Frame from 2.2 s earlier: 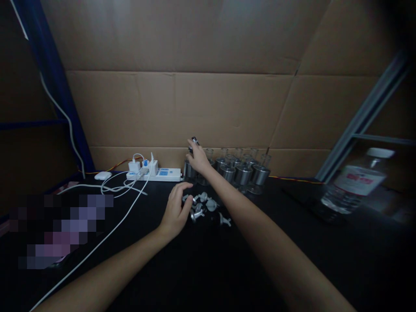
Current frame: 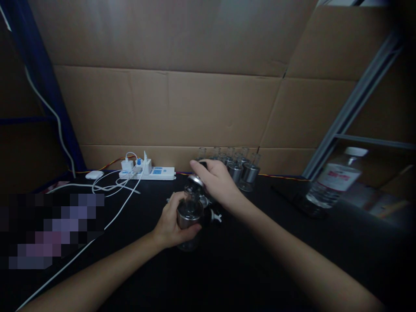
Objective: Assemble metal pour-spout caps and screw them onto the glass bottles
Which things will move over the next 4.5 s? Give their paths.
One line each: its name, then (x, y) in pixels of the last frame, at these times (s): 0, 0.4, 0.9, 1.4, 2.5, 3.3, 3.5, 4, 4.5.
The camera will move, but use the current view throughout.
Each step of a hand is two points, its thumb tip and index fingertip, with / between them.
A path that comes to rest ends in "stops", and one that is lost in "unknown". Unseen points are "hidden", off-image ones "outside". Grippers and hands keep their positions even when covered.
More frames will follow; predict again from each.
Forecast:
glass bottle with steel sleeve: (188, 220) (189, 219) (191, 217) (194, 217) (191, 155) (186, 169) stops
metal pour-spout cap: (196, 179) (205, 170) (211, 183) (213, 198) stops
left hand: (199, 224)/(191, 197) (199, 223)/(191, 197) (201, 229)/(191, 193) (203, 236)/(193, 190) (178, 190)/(173, 176) (181, 192)/(180, 180) (181, 191)/(181, 180) (181, 192)/(182, 181) (182, 192)/(184, 182)
right hand: (191, 161)/(197, 178) (207, 157)/(206, 172) (210, 179)/(209, 181) (208, 173)/(205, 171) (192, 134)/(197, 135) (182, 154)/(186, 149) (183, 153)/(184, 148) (201, 169)/(198, 165) (214, 205)/(219, 200)

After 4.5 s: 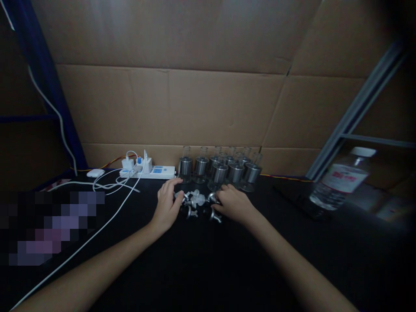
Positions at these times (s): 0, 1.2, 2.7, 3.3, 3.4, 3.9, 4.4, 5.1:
metal pour-spout cap: (213, 198) (189, 202) (187, 205) (189, 203) (188, 201) (186, 202) (192, 201) (191, 206)
left hand: (182, 191)/(184, 181) (190, 208)/(192, 197) (191, 210)/(189, 208) (192, 210)/(193, 198) (190, 207)/(192, 202) (188, 207)/(188, 189) (190, 210)/(197, 186) (191, 215)/(197, 185)
right hand: (214, 204)/(219, 200) (192, 204)/(193, 196) (191, 207)/(188, 209) (198, 201)/(189, 189) (195, 204)/(189, 186) (194, 207)/(188, 188) (195, 208)/(188, 191) (195, 207)/(188, 192)

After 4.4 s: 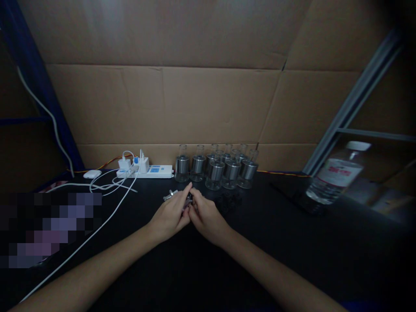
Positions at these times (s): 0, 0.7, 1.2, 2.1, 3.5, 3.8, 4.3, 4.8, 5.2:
left hand: (187, 208)/(193, 184) (187, 214)/(192, 184) (189, 212)/(194, 186) (191, 217)/(196, 189) (188, 206)/(190, 197) (189, 206)/(192, 201) (188, 208)/(196, 208) (190, 209)/(196, 205) (191, 210)/(197, 205)
right hand: (191, 207)/(184, 190) (191, 205)/(184, 191) (192, 207)/(187, 200) (193, 214)/(186, 199) (209, 192)/(203, 189) (198, 196)/(193, 197) (195, 205)/(193, 204) (195, 198)/(195, 206) (196, 194)/(198, 210)

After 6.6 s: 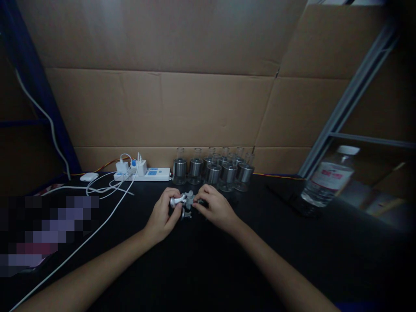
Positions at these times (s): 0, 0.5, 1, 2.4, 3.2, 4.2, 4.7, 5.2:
metal pour-spout cap: (177, 201) (180, 203) (185, 203) (183, 202) (184, 202) (183, 204) (185, 205) (188, 207)
left hand: (179, 204)/(180, 199) (182, 207)/(185, 201) (189, 213)/(186, 191) (188, 209)/(187, 194) (181, 205)/(189, 194) (188, 210)/(189, 197) (186, 209)/(189, 199) (189, 211)/(192, 201)
right hand: (195, 204)/(194, 202) (200, 193)/(197, 197) (192, 203)/(187, 201) (194, 203)/(192, 197) (190, 201)/(190, 202) (189, 203)/(191, 207) (191, 202)/(189, 205) (191, 207)/(194, 209)

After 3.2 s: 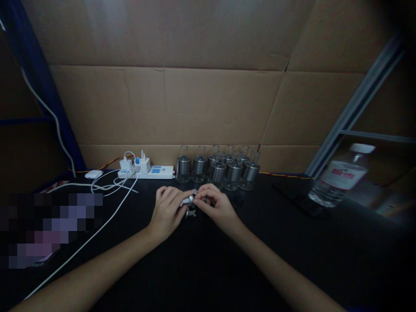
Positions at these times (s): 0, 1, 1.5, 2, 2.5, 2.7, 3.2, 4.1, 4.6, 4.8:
metal pour-spout cap: (188, 200) (188, 203) (190, 204) (193, 206) (193, 205) (193, 205) (187, 201) (187, 209) stops
left hand: (186, 204)/(193, 192) (193, 209)/(193, 196) (191, 208)/(194, 197) (193, 210)/(197, 199) (195, 209)/(197, 198) (196, 210)/(198, 198) (193, 209)/(192, 195) (192, 214)/(189, 207) (192, 214)/(185, 211) (192, 214)/(185, 211)
right hand: (195, 200)/(195, 200) (194, 201)/(196, 206) (195, 200)/(194, 204) (196, 206)/(199, 208) (200, 204)/(201, 205) (200, 204)/(202, 205) (201, 197)/(198, 200) (198, 210)/(196, 212) (198, 214)/(198, 219) (198, 215)/(197, 222)

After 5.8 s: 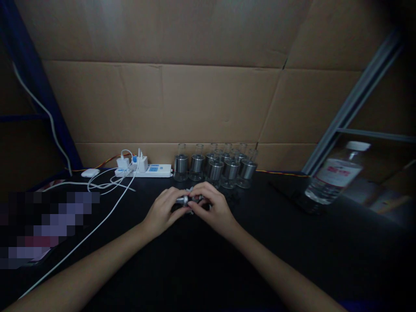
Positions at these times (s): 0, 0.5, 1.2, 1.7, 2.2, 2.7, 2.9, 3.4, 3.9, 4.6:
metal pour-spout cap: (183, 200) (183, 200) (183, 202) (185, 206) (187, 207) (189, 206) (188, 206) (188, 207) (188, 207) (186, 210)
left hand: (187, 208)/(190, 195) (186, 207)/(190, 190) (188, 208)/(191, 192) (189, 210)/(190, 196) (193, 214)/(193, 197) (192, 213)/(194, 197) (190, 212)/(193, 196) (190, 211)/(194, 198) (189, 210)/(193, 198) (193, 216)/(195, 201)
right hand: (191, 203)/(189, 198) (186, 211)/(185, 208) (190, 208)/(188, 208) (195, 211)/(193, 211) (199, 209)/(195, 209) (200, 208)/(199, 205) (200, 207)/(199, 205) (200, 206)/(200, 206) (198, 206)/(199, 206) (191, 216)/(195, 212)

